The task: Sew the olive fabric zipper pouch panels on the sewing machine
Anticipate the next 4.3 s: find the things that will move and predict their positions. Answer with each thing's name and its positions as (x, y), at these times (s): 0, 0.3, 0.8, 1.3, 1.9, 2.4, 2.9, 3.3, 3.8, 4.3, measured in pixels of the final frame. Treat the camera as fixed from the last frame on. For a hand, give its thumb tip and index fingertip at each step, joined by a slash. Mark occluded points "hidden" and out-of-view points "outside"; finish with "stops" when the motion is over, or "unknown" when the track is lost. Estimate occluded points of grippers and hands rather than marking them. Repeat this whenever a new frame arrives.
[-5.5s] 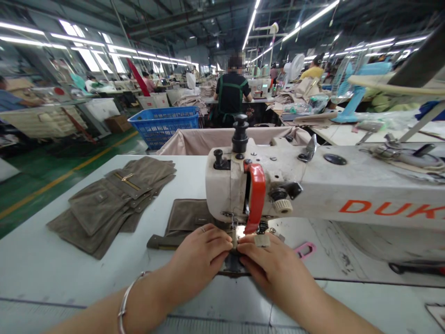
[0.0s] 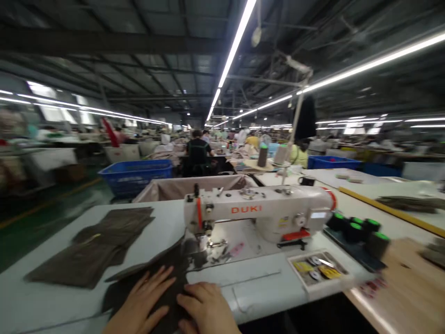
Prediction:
olive fabric zipper pouch panel: (156, 283) (151, 312) (171, 295) (183, 295) (165, 308) (165, 265) (165, 262) (164, 260) (165, 259) (168, 258)
left hand: (164, 298)/(172, 280) (171, 282)/(172, 268) (178, 273)/(182, 269) (176, 277)/(174, 277) (175, 283)/(173, 287) (196, 239)/(194, 235) (191, 256)/(202, 250) (192, 255)/(203, 249) (192, 255)/(203, 249) (194, 282)/(202, 258)
right hand: (180, 326)/(179, 301) (184, 329)/(176, 318) (190, 286)/(190, 285) (201, 276)/(206, 284) (194, 312)/(185, 311) (195, 264)/(190, 264) (203, 269)/(195, 264) (203, 267)/(194, 266) (206, 267)/(196, 264) (231, 260)/(210, 255)

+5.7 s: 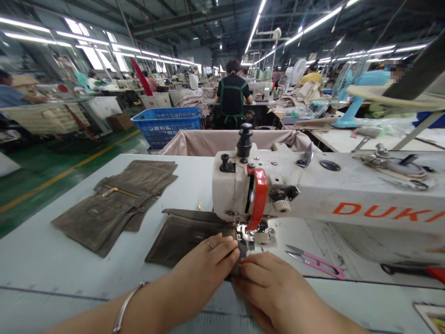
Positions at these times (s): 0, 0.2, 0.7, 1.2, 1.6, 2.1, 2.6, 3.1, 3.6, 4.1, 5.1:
olive fabric zipper pouch panel: (189, 238) (190, 232) (195, 227) (195, 226) (195, 217) (195, 203) (196, 200) (194, 202) (188, 214) (184, 218) (206, 287)
left hand: (231, 276)/(241, 255) (229, 267)/(240, 248) (228, 263)/(237, 260) (231, 259)/(237, 260) (229, 255)/(234, 256) (229, 232)/(233, 235) (227, 223)/(234, 226) (223, 225)/(236, 225) (222, 229)/(234, 231) (222, 227)/(234, 230) (198, 247)/(192, 230)
right hand: (245, 291)/(230, 290) (245, 285)/(228, 279) (257, 279)/(240, 277) (253, 277)/(235, 272) (253, 275)/(231, 262) (250, 268)/(232, 244) (249, 265)/(231, 250) (269, 221)/(272, 223) (265, 229)/(267, 225) (262, 239)/(259, 232) (249, 273)/(229, 260)

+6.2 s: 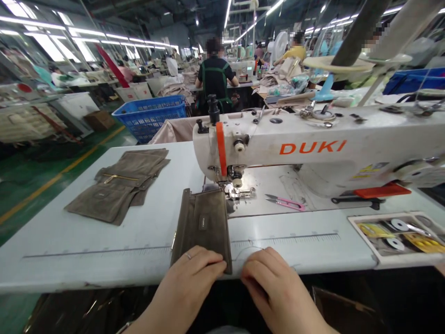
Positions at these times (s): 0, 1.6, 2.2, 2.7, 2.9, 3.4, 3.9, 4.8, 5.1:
olive fabric zipper pouch panel: (203, 230) (204, 207) (205, 210) (205, 212) (205, 210) (203, 195) (201, 182) (196, 169) (192, 175)
left hand: (219, 270)/(230, 266) (225, 236)/(227, 234) (219, 243)/(228, 245) (223, 244)/(227, 250) (218, 239)/(223, 252) (217, 225)/(228, 227) (217, 207)/(226, 208) (216, 192)/(223, 195) (217, 197)/(220, 197)
right hand: (247, 275)/(242, 282) (232, 239)/(226, 248) (237, 250)/(230, 253) (235, 246)/(230, 248) (234, 243)/(227, 245) (232, 225)/(224, 225) (234, 213)/(223, 207) (235, 207)/(226, 200) (235, 209)/(226, 206)

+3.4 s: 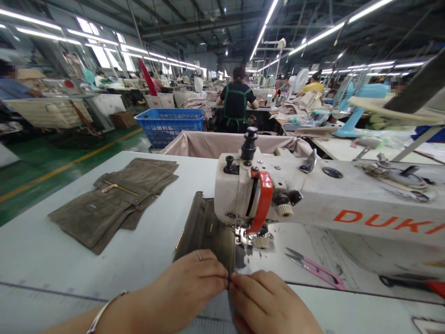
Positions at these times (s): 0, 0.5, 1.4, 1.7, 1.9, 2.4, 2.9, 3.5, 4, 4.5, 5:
olive fabric zipper pouch panel: (209, 235) (209, 214) (205, 196) (199, 203) (188, 256) (188, 270) (186, 271) (187, 268) (190, 238) (188, 227) (191, 218)
left hand: (220, 287)/(235, 293) (223, 253)/(233, 257) (224, 229)/(231, 234) (225, 238)/(228, 238) (220, 303)/(224, 262) (219, 303)/(239, 289) (207, 308)/(227, 293) (225, 311)/(239, 288) (223, 282)/(239, 268) (228, 258)/(234, 248) (226, 249)/(233, 248)
right hand: (242, 295)/(231, 290) (245, 270)/(230, 256) (246, 258)/(234, 244) (246, 261)/(234, 252) (250, 274)/(232, 266) (252, 273)/(236, 271) (254, 279)/(233, 272) (253, 277)/(230, 268) (254, 271)/(231, 250) (253, 267)/(233, 250) (255, 254)/(245, 251)

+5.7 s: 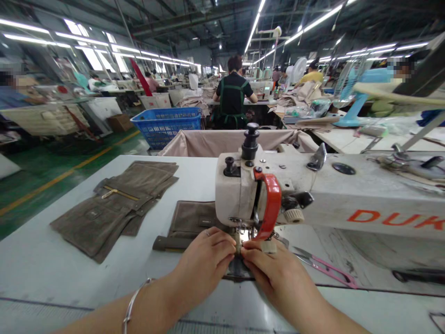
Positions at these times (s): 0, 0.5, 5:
olive fabric zipper pouch panel: (195, 223) (196, 214) hidden
left hand: (233, 253)/(240, 255) (232, 240)/(238, 243) unknown
right hand: (250, 258)/(241, 259) (253, 251)/(239, 243) outside

